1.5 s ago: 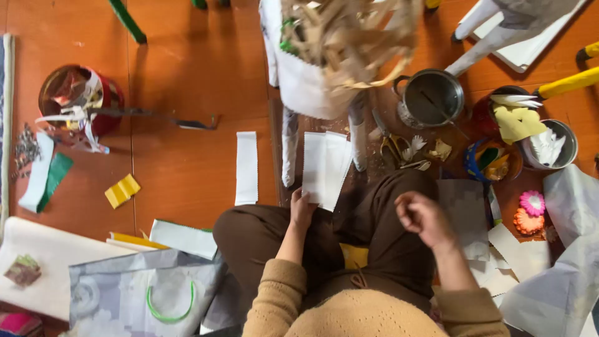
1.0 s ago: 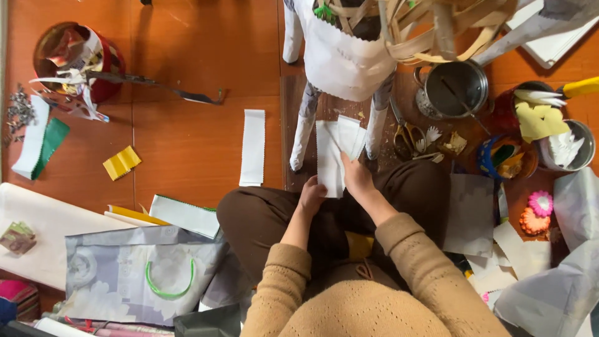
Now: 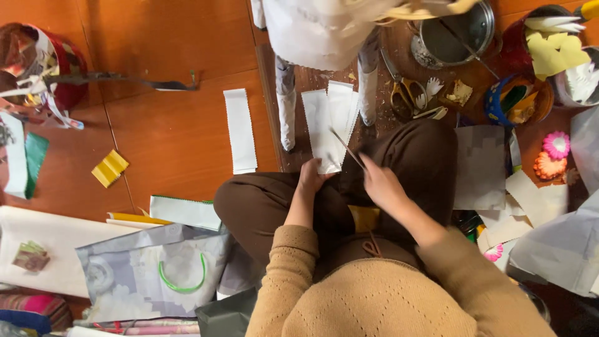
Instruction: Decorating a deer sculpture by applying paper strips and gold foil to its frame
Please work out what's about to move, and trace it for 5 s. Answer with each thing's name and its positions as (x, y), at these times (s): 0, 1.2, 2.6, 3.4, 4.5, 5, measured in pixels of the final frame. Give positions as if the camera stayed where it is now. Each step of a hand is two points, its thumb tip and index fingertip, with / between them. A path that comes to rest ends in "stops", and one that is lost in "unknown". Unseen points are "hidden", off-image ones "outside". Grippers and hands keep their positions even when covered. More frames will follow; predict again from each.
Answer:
woven bamboo deer frame partly covered in white paper: (323, 28) (323, 28) outside outside outside outside
thin dark glue brush: (348, 150) (475, 49) (485, 42) stops
white paper strip with serrated edge: (319, 131) (332, 141) outside hidden hidden hidden
left hand: (321, 157)/(320, 158) (320, 143)/(328, 146) outside outside outside (289, 90)/(265, 60)
right hand: (368, 173)/(362, 158) (454, 70)/(468, 48) outside outside outside unknown

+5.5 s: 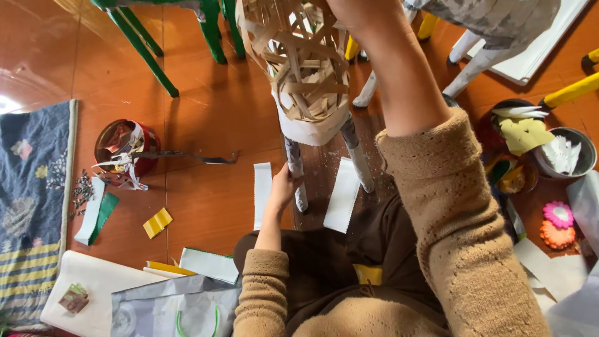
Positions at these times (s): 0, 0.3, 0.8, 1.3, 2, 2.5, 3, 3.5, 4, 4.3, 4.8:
thin dark glue brush: (432, 127) (432, 127) (432, 127) (432, 127) (432, 127) (441, 128) (419, 138) (325, 186) (335, 215) (346, 242) (323, 180)
left hand: (305, 179)/(298, 169) (306, 181)/(298, 170) (306, 186)/(294, 174) (305, 183)/(296, 167) (335, 222)/(321, 216) (327, 216)/(325, 219) (325, 218)/(322, 222) (330, 216)/(329, 219) (337, 224)/(335, 220) (344, 225)/(335, 217) (340, 227)/(334, 222)

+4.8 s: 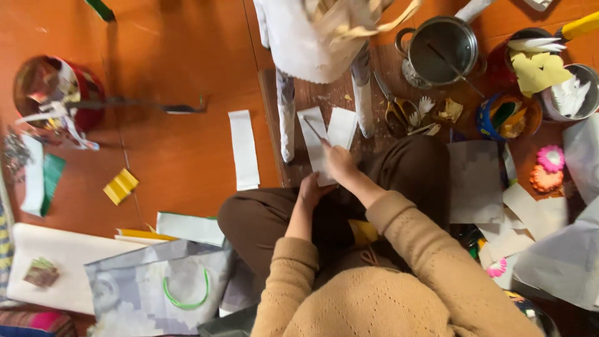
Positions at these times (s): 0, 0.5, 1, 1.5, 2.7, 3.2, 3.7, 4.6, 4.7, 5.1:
woven bamboo deer frame partly covered in white paper: (316, 39) (316, 39) (316, 39) (316, 39) (316, 39) outside outside outside outside outside
thin dark glue brush: (316, 132) (326, 135) (321, 127) (462, 81) hidden (465, 66) stops
left hand: (331, 180)/(323, 174) (325, 182)/(324, 175) (324, 174)/(324, 174) (330, 168)/(326, 173) outside outside outside outside outside outside
right hand: (327, 154)/(324, 150) (326, 144)/(333, 159) (326, 146)/(326, 145) (457, 115)/(458, 101) outside outside outside outside outside outside

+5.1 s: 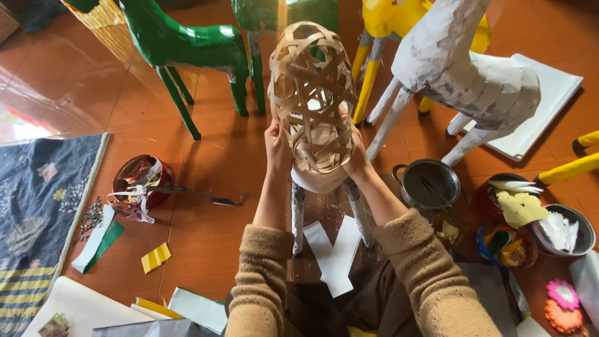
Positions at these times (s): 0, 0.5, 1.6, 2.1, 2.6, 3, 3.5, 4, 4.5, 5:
woven bamboo deer frame partly covered in white paper: (319, 143) (323, 146) (313, 139) (318, 143) (320, 147) (323, 162) stops
thin dark glue brush: (433, 192) (433, 192) (433, 192) (433, 192) (433, 192) (435, 193) (436, 193) (408, 200) (429, 272) (317, 240)
left hand: (283, 124)/(293, 122) (290, 105)/(302, 107) (272, 125)/(281, 112) (280, 129)/(296, 118) (287, 134)/(303, 122) (267, 143)/(276, 122) (332, 271)/(320, 267) (341, 285)/(321, 273) (328, 277)/(325, 272) (329, 282)/(326, 274)
right hand: (342, 125)/(342, 104) (334, 124)/(341, 99) (340, 117)/(328, 109) (337, 125)/(330, 114) (341, 107)/(342, 99) (368, 108)/(364, 96) (441, 219)/(441, 205) (410, 218)/(406, 214) (423, 265)/(412, 258) (339, 257)/(331, 249)

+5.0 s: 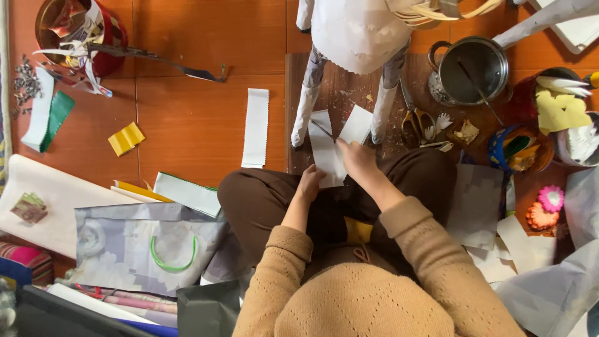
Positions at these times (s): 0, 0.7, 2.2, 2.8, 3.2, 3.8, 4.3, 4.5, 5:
woven bamboo deer frame partly covered in white paper: (358, 33) (358, 33) (358, 33) (358, 33) (358, 33) (358, 33) outside outside outside
thin dark glue brush: (325, 131) (356, 192) (466, 113) (469, 83) stops
white paper strip with serrated edge: (324, 148) (322, 145) (329, 143) (346, 132) (351, 129) outside hidden hidden hidden
left hand: (327, 172)/(324, 164) (325, 168)/(318, 161) (334, 165)/(332, 148) (336, 149)/(340, 128) (333, 134)/(332, 110) outside outside outside outside
right hand: (346, 150)/(337, 141) (377, 216)/(369, 205) (455, 150)/(459, 135) (370, 159)/(361, 168) (362, 127)/(360, 124) outside outside outside outside

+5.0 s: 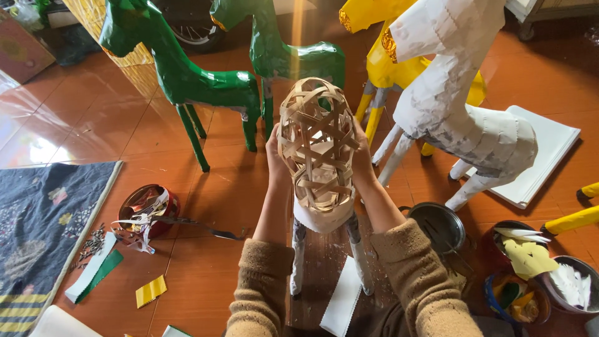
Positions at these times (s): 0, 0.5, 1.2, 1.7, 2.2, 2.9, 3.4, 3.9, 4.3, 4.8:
woven bamboo deer frame partly covered in white paper: (322, 183) (323, 180) (325, 181) (326, 178) (342, 168) (335, 176) stops
left hand: (299, 134)/(288, 123) (287, 144)/(267, 121) (298, 130)/(294, 114) (297, 144)/(291, 132) (315, 231)/(312, 210) (314, 239)/(311, 222) (315, 238)/(308, 211) (312, 244)/(309, 231) (313, 242)/(309, 236) (314, 241)/(309, 231)
right hand: (340, 131)/(338, 118) (350, 139)/(353, 119) (348, 126)/(344, 120) (353, 128)/(353, 122) (353, 222)/(359, 215) (356, 228)/(359, 212) (369, 207)/(374, 181) (334, 91)/(330, 105) (373, 103)/(371, 86) (353, 98)/(356, 90)

